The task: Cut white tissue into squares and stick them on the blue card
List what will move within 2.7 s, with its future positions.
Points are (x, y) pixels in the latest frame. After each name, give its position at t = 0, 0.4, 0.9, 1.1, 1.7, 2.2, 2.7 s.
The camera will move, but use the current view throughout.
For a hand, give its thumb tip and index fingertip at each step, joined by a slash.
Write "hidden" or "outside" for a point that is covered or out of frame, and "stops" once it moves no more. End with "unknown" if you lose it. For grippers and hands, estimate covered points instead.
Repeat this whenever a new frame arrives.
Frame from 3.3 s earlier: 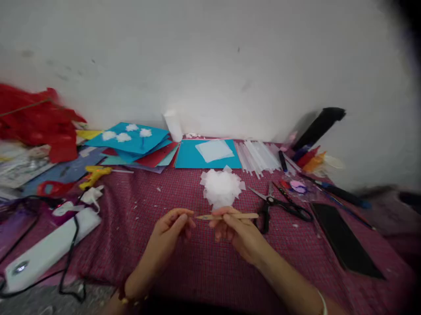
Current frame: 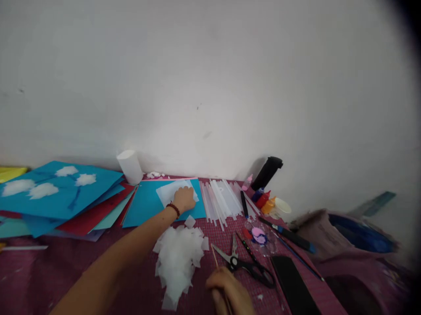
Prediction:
wooden stick: (220, 278) (219, 289) (219, 278) (220, 276) (216, 283) stops
plain blue card: (161, 203) (161, 203) (161, 203) (161, 203) (161, 203) (172, 198) (180, 186)
white tissue sheet: (172, 192) (174, 191) (179, 193) (178, 193) (178, 193) (178, 194) (184, 185)
left hand: (194, 197)/(192, 191) (188, 194)/(188, 192) (181, 180)/(179, 185) (151, 180)/(148, 182) (145, 226)/(158, 208) (148, 213)/(150, 213) (161, 193)/(158, 199)

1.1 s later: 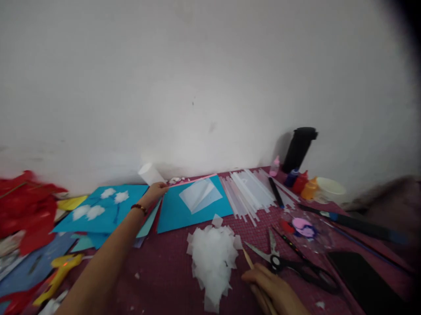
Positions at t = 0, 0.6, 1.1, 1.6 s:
plain blue card: (192, 205) (192, 205) (194, 201) (198, 188)
white tissue sheet: (199, 194) (199, 194) (199, 195) (202, 186)
left hand: (170, 188)/(169, 190) (175, 232)/(183, 213) (174, 219)/(177, 218) (181, 199)/(180, 204)
right hand: (252, 291)/(240, 286) (247, 295)/(237, 294) stops

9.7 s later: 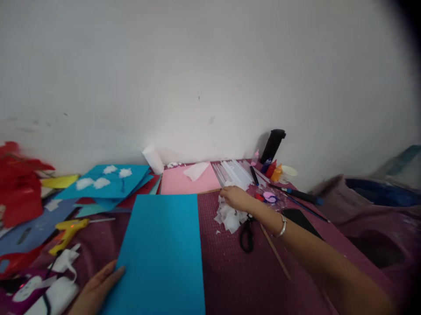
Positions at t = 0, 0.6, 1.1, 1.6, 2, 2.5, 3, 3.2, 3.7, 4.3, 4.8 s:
plain blue card: (163, 252) (181, 243) (180, 244) (197, 240) stops
white tissue sheet: (197, 171) (197, 171) (197, 171) (197, 171) (197, 171) (197, 171) (197, 171) (197, 171) (199, 168) (197, 169) (184, 153)
pile of white tissue squares: (230, 214) (234, 204) (234, 204) (234, 204) (236, 197) (235, 196) (233, 198) (236, 203) stops
left hand: (133, 264)/(133, 261) (159, 244)/(160, 243) (151, 245)/(147, 237) (154, 233)/(149, 223) (165, 232)/(164, 220) (166, 234)/(167, 222) (170, 235)/(171, 224) (172, 219)/(174, 212) (200, 170)/(200, 169) (197, 167)/(202, 158) (184, 140)/(182, 129)
right hand: (225, 197)/(222, 198) (225, 233)/(216, 234) (220, 291)/(198, 289) unknown

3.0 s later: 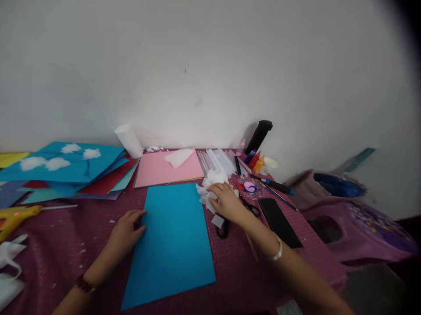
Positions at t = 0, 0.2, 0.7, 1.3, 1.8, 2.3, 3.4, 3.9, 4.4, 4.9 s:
white tissue sheet: (179, 157) (179, 157) (182, 155) (180, 156) (166, 137) (182, 167) (171, 242) (174, 271) (173, 267) (173, 262)
left hand: (144, 224)/(147, 213) (148, 208)/(150, 201) (183, 157)/(183, 156) (179, 154)/(186, 145) (166, 122)/(165, 109) (174, 159)/(184, 142) (157, 253)/(172, 243) (156, 306)/(166, 303) (140, 279)/(142, 269) (148, 258)/(151, 246)
right hand: (210, 201)/(206, 194) (198, 241)/(191, 232) (177, 248)/(177, 249) (176, 247)/(180, 248) (176, 247)/(178, 246) (204, 234)/(191, 213) (186, 253)/(187, 256) (212, 283)/(204, 287) (201, 264)/(201, 270) (199, 254)/(198, 252)

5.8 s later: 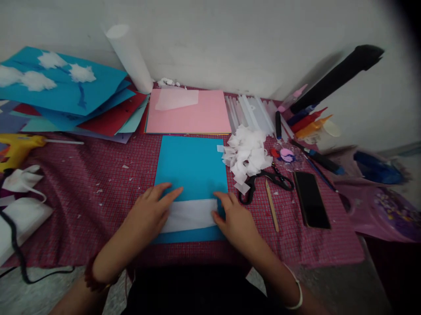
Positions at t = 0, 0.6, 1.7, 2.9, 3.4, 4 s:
white tissue sheet: (189, 215) (196, 215) (195, 217) (162, 168) (162, 170) (158, 162)
black-handled scissors: (262, 177) (262, 177) (262, 177) (263, 176) (270, 179) (290, 185)
left hand: (166, 206)/(181, 191) (184, 220)/(191, 212) (185, 223)/(192, 211) (167, 180)/(176, 174) (164, 169)/(171, 169) (150, 154)/(160, 150)
right hand: (217, 210)/(214, 194) (206, 205)/(207, 199) (199, 210)/(197, 209) (275, 184)/(271, 176) unknown

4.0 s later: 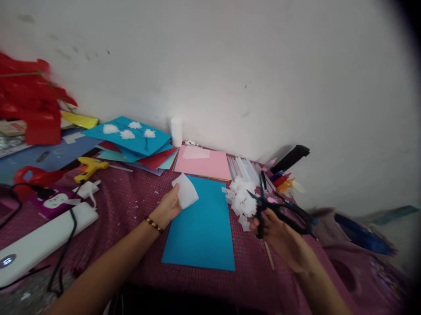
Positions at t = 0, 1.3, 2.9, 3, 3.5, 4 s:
white tissue sheet: (185, 191) (199, 200) (180, 186) (180, 186) (187, 190) (187, 188)
black-handled scissors: (271, 208) (228, 200) hidden (209, 215) (210, 211) (209, 211)
left hand: (182, 184)/(188, 183) (196, 194)/(202, 196) (177, 181)/(182, 179) (177, 181)/(182, 179) (193, 193)/(193, 185) (195, 195)/(195, 185)
right hand: (281, 217)/(259, 212) (225, 209)/(229, 199) unknown

